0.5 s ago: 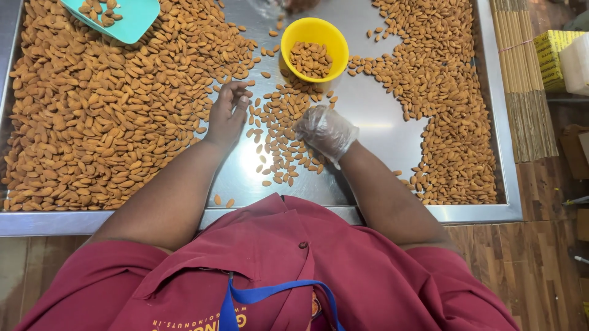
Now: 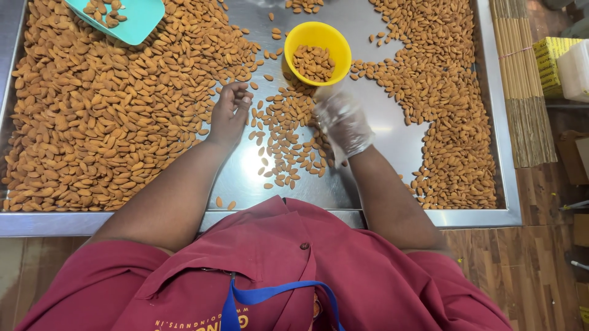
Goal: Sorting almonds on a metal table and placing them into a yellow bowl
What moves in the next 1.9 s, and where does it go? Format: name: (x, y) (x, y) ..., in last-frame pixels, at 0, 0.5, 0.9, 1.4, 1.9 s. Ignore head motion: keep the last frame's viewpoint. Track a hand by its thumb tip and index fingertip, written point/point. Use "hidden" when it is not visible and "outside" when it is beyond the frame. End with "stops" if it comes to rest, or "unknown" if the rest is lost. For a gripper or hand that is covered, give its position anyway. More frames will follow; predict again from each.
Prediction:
small pile of almonds: (290, 131) (293, 133) (294, 143) (290, 129) (291, 129)
left hand: (244, 97)/(244, 87) (280, 117)/(274, 90) (273, 148)/(269, 143) (273, 157)/(274, 144) (284, 158)/(283, 108)
right hand: (321, 108)/(322, 107) (309, 110)/(307, 93) (326, 151)/(326, 149) (314, 154)/(308, 145) (289, 159)/(296, 112)

